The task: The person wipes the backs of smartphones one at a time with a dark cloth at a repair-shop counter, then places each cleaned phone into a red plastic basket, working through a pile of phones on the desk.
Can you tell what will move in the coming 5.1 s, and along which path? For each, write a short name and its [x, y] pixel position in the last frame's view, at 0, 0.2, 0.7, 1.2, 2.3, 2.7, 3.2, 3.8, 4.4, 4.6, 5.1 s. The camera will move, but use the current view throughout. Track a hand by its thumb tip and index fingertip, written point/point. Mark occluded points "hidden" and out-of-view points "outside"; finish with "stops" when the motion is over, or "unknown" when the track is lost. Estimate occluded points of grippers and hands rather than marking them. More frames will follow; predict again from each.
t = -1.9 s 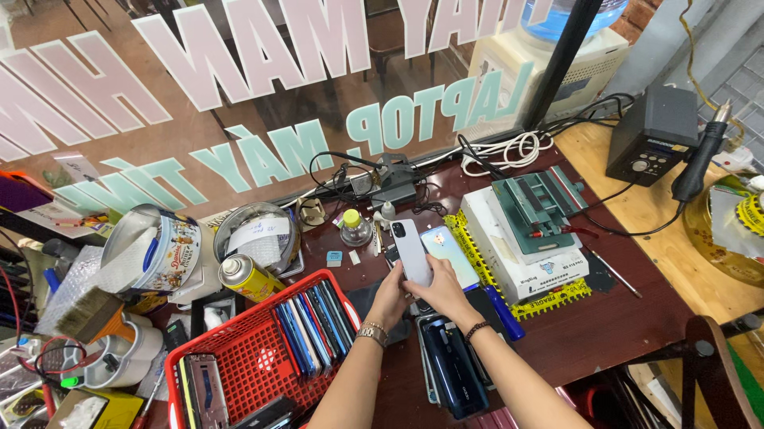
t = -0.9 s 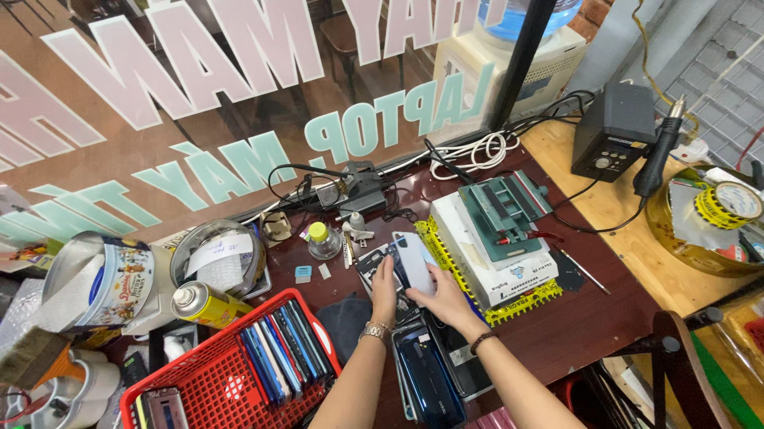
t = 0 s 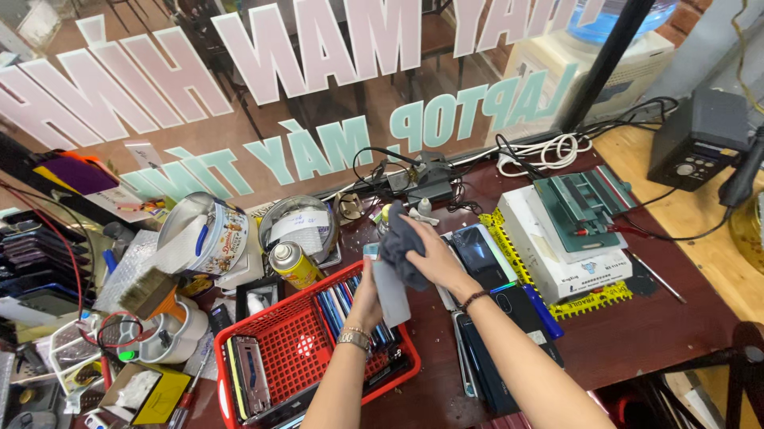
white phone back cover: [388, 286] [398, 287] [367, 271] [336, 317] hidden hidden hidden hidden hidden hidden hidden
dark navy phone back cover: [475, 251] [475, 251] [475, 251] [475, 251] [472, 251] [471, 255] [387, 272] [405, 285] [385, 262] [398, 280] [373, 275]
dark grey cloth: [403, 245] [384, 255] [427, 306] [433, 315] [433, 315] [433, 315] [426, 319] [396, 251] [403, 271] [417, 261] [420, 291]
left hand: [366, 258]/[390, 257] [368, 251]/[394, 246] [354, 254]/[370, 247] [319, 297]/[318, 292] [421, 276]/[422, 272] [433, 279]/[433, 276] [383, 267]/[394, 263] [384, 259]/[406, 258] [374, 255]/[403, 255] [390, 265]/[407, 265] [358, 263]/[374, 261]
right hand: [411, 255]/[404, 219] [384, 276]/[381, 243] [423, 316]/[421, 278] [348, 327]/[345, 310] [463, 282]/[489, 251] [464, 291]/[489, 256] [426, 328]/[413, 287] [399, 255]/[401, 227] [404, 288]/[399, 255] [414, 262]/[414, 233] [413, 294]/[412, 266]

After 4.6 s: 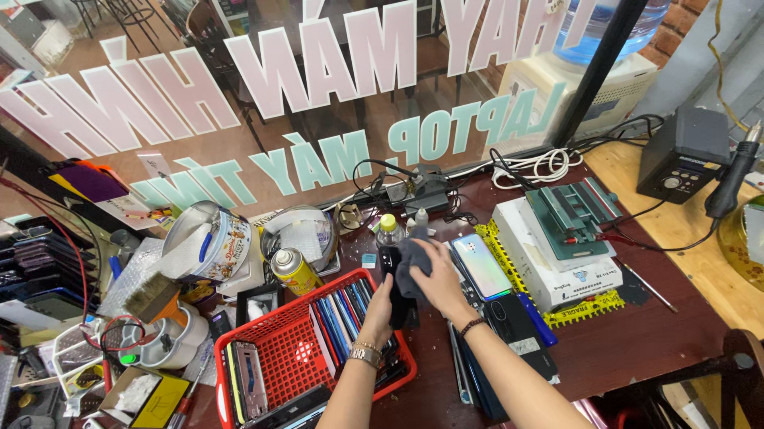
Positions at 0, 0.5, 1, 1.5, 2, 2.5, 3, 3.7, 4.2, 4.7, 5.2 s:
dark navy phone back cover: [395, 286] [371, 282] [348, 298] [327, 322] hidden hidden hidden hidden hidden hidden hidden
iridescent pastel phone back cover: [481, 266] [481, 266] [481, 266] [481, 266] [481, 266] [477, 257] [471, 247] [380, 282] [378, 275] [414, 307] [403, 286]
dark grey cloth: [413, 267] [416, 297] [426, 311] [426, 311] [426, 311] [426, 311] [426, 311] [426, 320] [381, 280] [395, 255] [430, 253]
left hand: [388, 275]/[405, 275] [357, 273]/[373, 272] [334, 292]/[329, 284] [335, 323]/[337, 312] [339, 312]/[323, 311] [416, 285]/[415, 279] [438, 287]/[441, 284] [369, 275]/[387, 267] [370, 267]/[397, 263] [410, 277]/[414, 268] [403, 275]/[404, 263]
right hand: [412, 271]/[412, 243] [410, 304]/[410, 276] [365, 297]/[364, 285] [346, 337]/[340, 319] [349, 324]/[349, 309] [468, 287]/[485, 257] [462, 280]/[480, 258] [428, 325]/[413, 299] [384, 300]/[394, 269] [405, 257]/[415, 232] [421, 232]/[423, 226]

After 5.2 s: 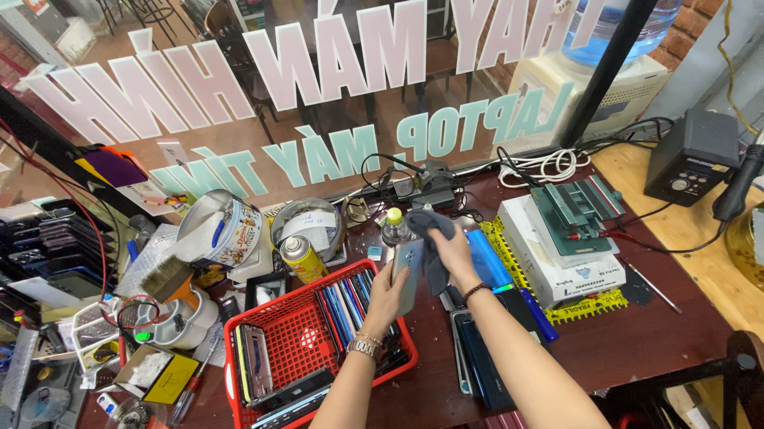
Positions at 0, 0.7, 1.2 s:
iridescent pastel phone back cover: [406, 274] [374, 248] [357, 284]
dark grey cloth: [433, 243] [388, 264] [406, 291]
left hand: [407, 268]/[408, 258] [362, 250]/[374, 243] [346, 274]/[342, 265]
right hand: [427, 228]/[429, 221] [394, 294]/[391, 260] [406, 281]/[418, 258]

